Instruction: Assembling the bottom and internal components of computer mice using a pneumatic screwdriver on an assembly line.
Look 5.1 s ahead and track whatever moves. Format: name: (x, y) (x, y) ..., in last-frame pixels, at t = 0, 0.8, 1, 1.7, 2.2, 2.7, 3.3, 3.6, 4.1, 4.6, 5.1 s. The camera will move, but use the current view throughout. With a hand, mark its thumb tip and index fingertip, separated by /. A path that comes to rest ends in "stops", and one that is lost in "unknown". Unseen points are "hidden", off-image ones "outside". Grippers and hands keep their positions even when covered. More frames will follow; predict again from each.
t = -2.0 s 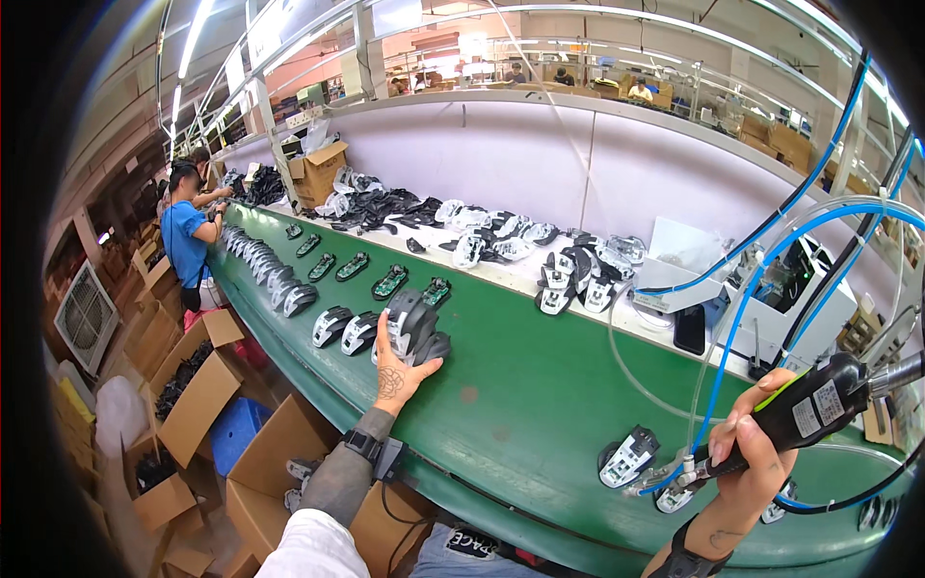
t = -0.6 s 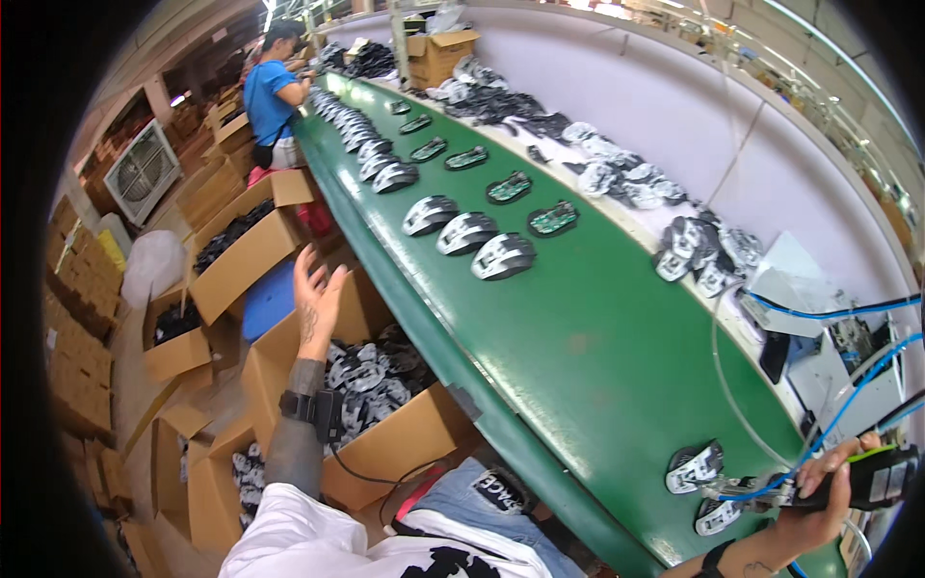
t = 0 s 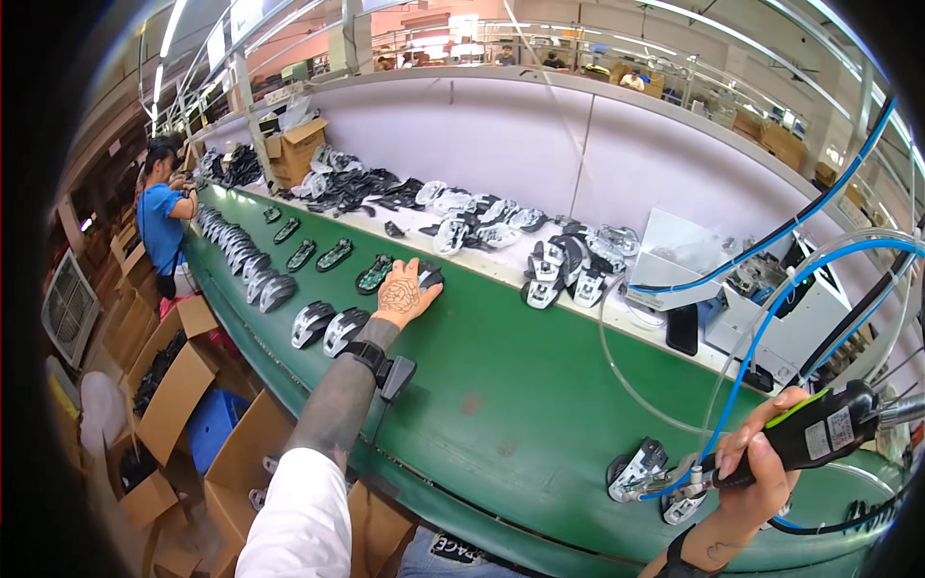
black and green pneumatic screwdriver: (802, 436) (810, 448) (799, 437) (792, 438) (796, 449) (791, 437) (831, 453) (827, 466) stops
black and white mouse shell: (344, 331) (344, 331) (373, 323) (389, 272) (395, 286) (399, 285) (588, 407) (595, 451) (595, 458) (591, 444) (594, 449)
black and white mouse shell: (423, 277) (454, 318) stops
mouse base with circuit board: (374, 273) (374, 273) (374, 273) hidden hidden hidden (583, 406) (590, 451) (592, 459) (587, 445) (591, 450)
left hand: (438, 291)/(415, 261) (378, 336)/(358, 298) (386, 338)/(366, 303) (399, 287)/(385, 262) (406, 300)/(388, 274) (417, 282)/(391, 262) (575, 376)/(598, 366) (585, 417)/(611, 412) (596, 432)/(618, 420) (581, 417)/(602, 402) (588, 425)/(612, 408)
right hand: (761, 435)/(787, 391) (773, 449)/(796, 404) (759, 435)/(785, 393) (764, 434)/(792, 395) (753, 446)/(781, 404) (751, 432)/(783, 390) (816, 432)/(842, 399) (810, 442)/(839, 408) (802, 443)/(836, 406) (796, 438)/(831, 403) (804, 443)/(841, 400)

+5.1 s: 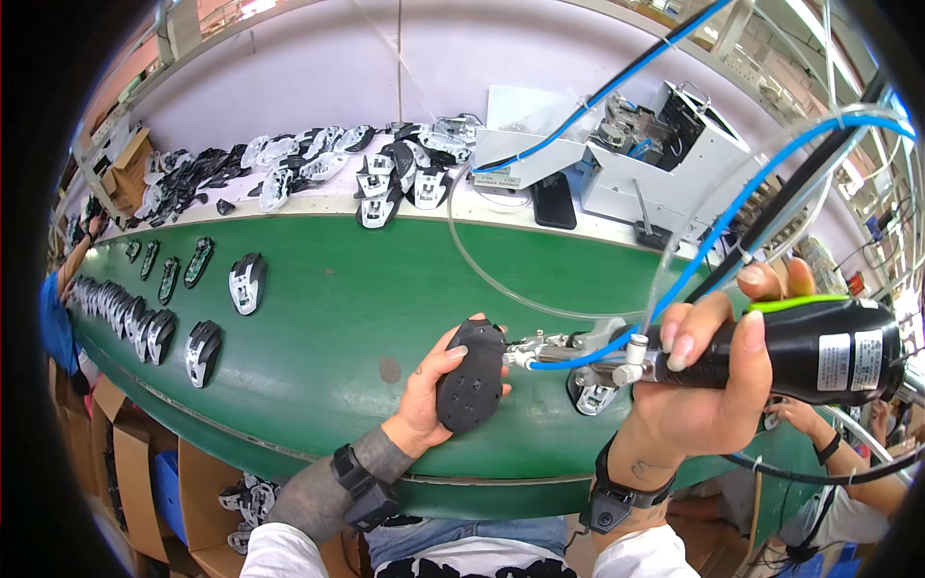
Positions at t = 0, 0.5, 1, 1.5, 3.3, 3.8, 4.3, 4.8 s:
black and green pneumatic screwdriver: (788, 351) (766, 375) (726, 375) (743, 403) (817, 344) (825, 364) (833, 376) (856, 376)
black and white mouse shell: (471, 376) (429, 347) (425, 347) (436, 351) (547, 383) stops
black and white mouse shell: (247, 283) (247, 283) (247, 283) (247, 283) (474, 382) (462, 385) (454, 390) (455, 379)
mouse base with circuit board: (471, 376) (440, 345) (441, 344) (449, 348) hidden hidden hidden hidden
left hand: (458, 348)/(485, 316) (416, 319)/(438, 290) (418, 316)/(441, 292) (428, 317)/(447, 298) (444, 336)/(479, 311) (441, 345)/(477, 320) (441, 348)/(476, 322) (434, 336)/(465, 321)
right hand: (759, 324)/(792, 254) (721, 367)/(778, 265) (656, 357)/(738, 256) (708, 393)/(782, 285) (796, 305)/(811, 231) (811, 335)/(825, 246) (806, 345)/(843, 273) (858, 347)/(855, 257)

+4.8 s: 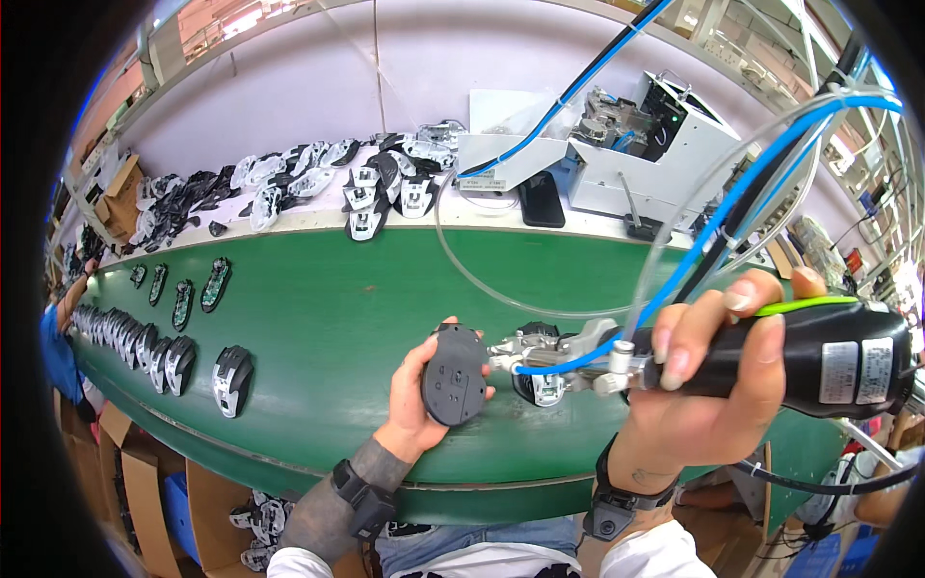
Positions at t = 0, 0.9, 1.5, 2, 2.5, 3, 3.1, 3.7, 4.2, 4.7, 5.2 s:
black and green pneumatic screwdriver: (792, 358) (790, 363) (798, 386) (726, 398) (803, 394) (773, 424) (772, 425) (780, 347) (808, 292) (802, 295) (752, 297)
black and white mouse shell: (454, 374) (465, 396) (382, 354) (380, 367) (394, 368) (396, 379) (392, 380) (364, 355) (386, 363) (414, 440) (414, 440)
black and white mouse shell: (233, 380) (233, 380) (233, 380) (233, 380) (233, 380) (233, 380) (233, 380) (233, 380) (233, 380) (242, 384) (227, 268)
mouse base with circuit board: (454, 374) (467, 394) (410, 346) (419, 358) (430, 358) (438, 367) (437, 368) (422, 339) (450, 336) hidden hidden
left hand: (432, 338)/(459, 322) (452, 357)/(486, 336) (383, 316)/(405, 291) (385, 326)/(413, 300) (404, 328)/(423, 307) (413, 337)/(433, 312) (412, 338)/(433, 314) (444, 346)/(426, 306) (463, 353)/(451, 303) (283, 394)/(249, 353) (254, 274)/(232, 250)
right hand: (787, 335)/(794, 254) (783, 332)/(793, 250) (816, 383)/(820, 277) (691, 399)/(711, 261) (830, 391)/(831, 265) (751, 434)/(771, 271) (751, 431)/(774, 273) (715, 423)/(712, 259) (788, 310)/(759, 191) (773, 288)/(765, 189) (669, 298)/(692, 195)

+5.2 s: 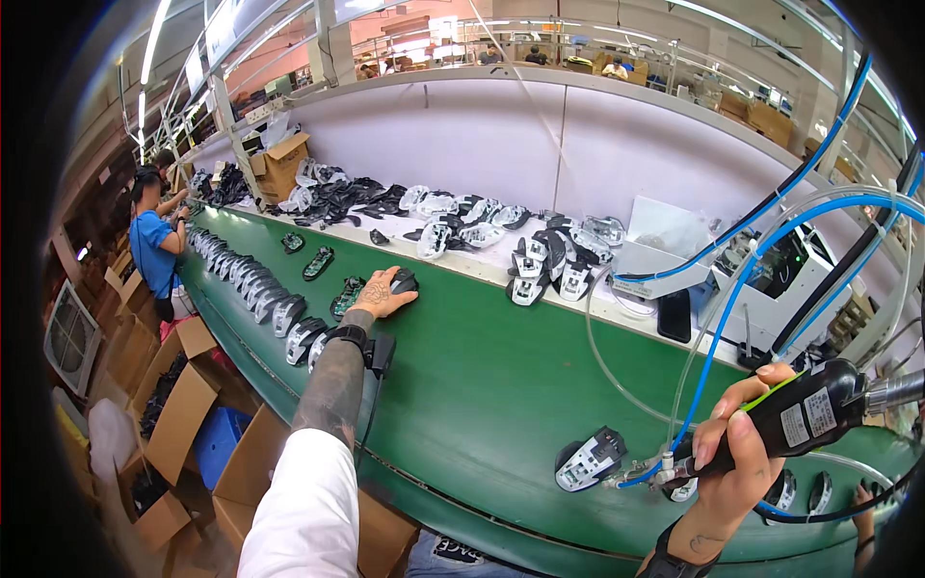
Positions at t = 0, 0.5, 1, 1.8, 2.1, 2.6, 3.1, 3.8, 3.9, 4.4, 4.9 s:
black and green pneumatic screwdriver: (778, 422) (781, 425) (779, 429) (802, 441) (832, 463) (809, 455) (807, 458) (808, 464) (808, 462) (811, 478) (768, 469)
black and white mouse shell: (397, 283) (404, 289) (413, 297) (561, 410) (590, 433) (597, 441) (600, 447) (594, 436) (595, 437) (570, 415) (570, 415)
mouse base with circuit board: hidden hidden hidden (568, 401) (592, 434) (590, 443) (593, 450) (585, 438) (586, 438) (564, 416) (564, 415)
left hand: (414, 296)/(397, 266) (419, 304)/(405, 270) (430, 300)/(413, 280) (584, 411)/(573, 383) (601, 409)/(608, 400) (583, 427)/(605, 411) (585, 433)/(609, 415) (567, 416)/(597, 396) (568, 418)/(598, 397) (555, 395)/(569, 378) (550, 395)/(572, 375)
right hand: (738, 414)/(766, 363) (745, 412)/(775, 365) (752, 418)/(779, 368) (803, 418)/(826, 373) (836, 440)/(854, 396) (804, 439)/(835, 390) (795, 444)/(832, 396) (801, 443)/(828, 395) (803, 441)/(829, 393) (809, 468)/(841, 416) (749, 462)/(780, 400)

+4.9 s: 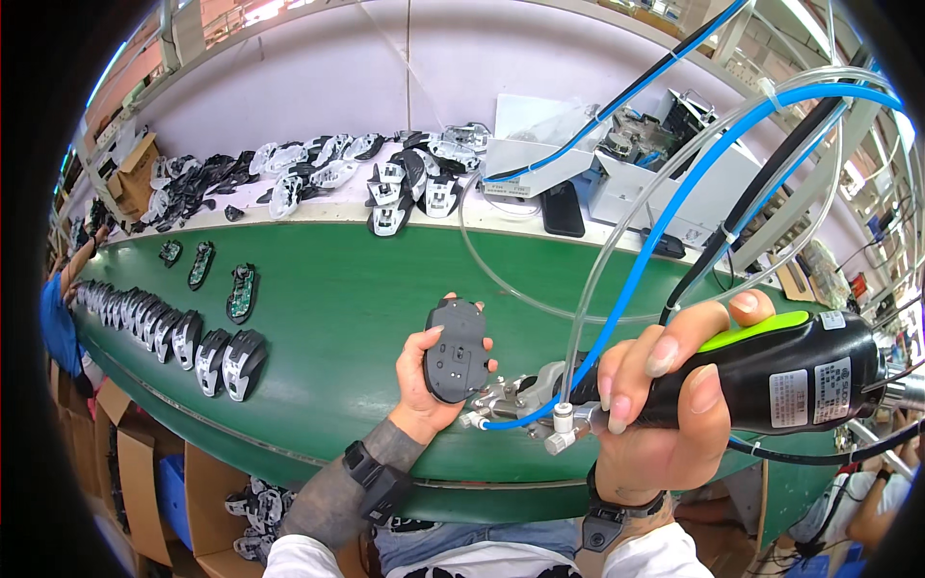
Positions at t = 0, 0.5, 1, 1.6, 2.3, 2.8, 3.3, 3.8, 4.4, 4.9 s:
black and green pneumatic screwdriver: (744, 379) (804, 378) (770, 393) (752, 398) (789, 326) (811, 326) (801, 323) (782, 343) (799, 352) (791, 359)
black and white mouse shell: (455, 350) (466, 350) (483, 362) (472, 372) (471, 359) (496, 351) (509, 395) stops
black and white mouse shell: (244, 364) (244, 364) (244, 364) (244, 364) (244, 364) (244, 364) (244, 364) (260, 372) (269, 279) (269, 288)
mouse base with circuit board: (455, 350) (459, 350) (476, 361) (471, 368) (468, 357) (496, 347) hidden hidden hidden hidden
left hand: (437, 329)/(457, 299) (445, 327)/(458, 309) (459, 338)/(478, 314) (456, 345)/(478, 324) (479, 349)/(474, 314) (503, 374)/(482, 327) (503, 365)/(489, 325) (280, 372)/(250, 344) (294, 285)/(259, 262) (292, 279)/(268, 270)
right hand: (717, 375)/(735, 280) (802, 381)/(806, 287) (753, 405)/(765, 291) (727, 415)/(734, 285) (745, 302)/(766, 240) (779, 300)/(793, 238) (758, 294)/(781, 238) (781, 324)/(811, 214) (810, 328)/(831, 233) (812, 336)/(823, 236)

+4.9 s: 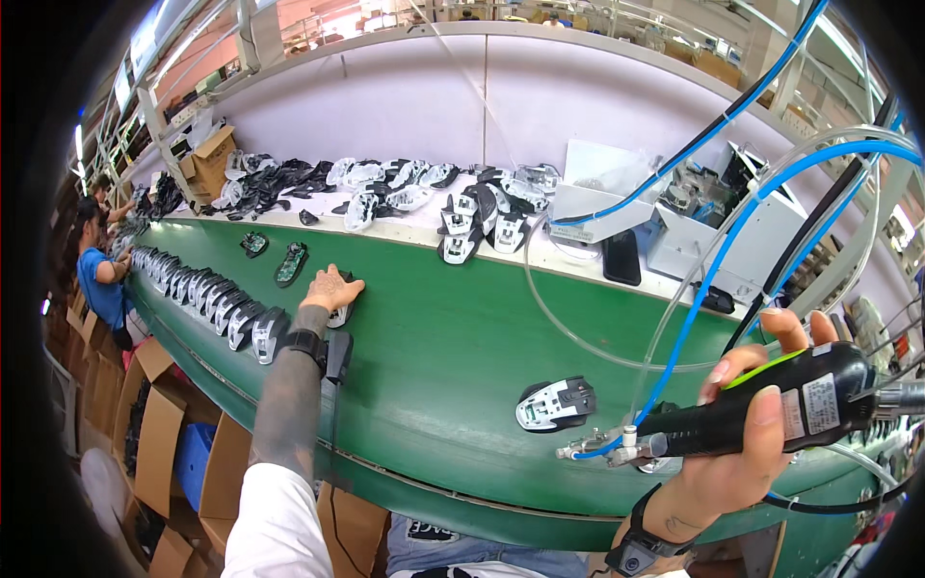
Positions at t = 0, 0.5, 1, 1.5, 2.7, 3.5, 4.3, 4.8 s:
black and green pneumatic screwdriver: (769, 406) (774, 409) (761, 371) (792, 409) (789, 403) (794, 421) (804, 434) (776, 439)
black and white mouse shell: (341, 293) (343, 288) (469, 353) (543, 402) (525, 390) (499, 369) (482, 373) (498, 386)
mouse base with circuit board: hidden hidden (473, 350) (539, 406) (521, 393) (500, 371) (487, 374) (503, 388)
left hand: (362, 289)/(338, 276) (366, 280)/(346, 268) (479, 308)/(500, 299) (529, 385)/(557, 371) (505, 368)/(536, 349) (490, 347)/(513, 328) (484, 348)/(502, 334) (501, 362)/(527, 346)
right hand: (774, 388)/(817, 307) (780, 393)/(819, 310) (773, 373)/(766, 285) (822, 412)/(836, 324) (810, 397)/(825, 321) (823, 421)/(831, 328) (837, 440)/(841, 334) (790, 480)/(803, 333)

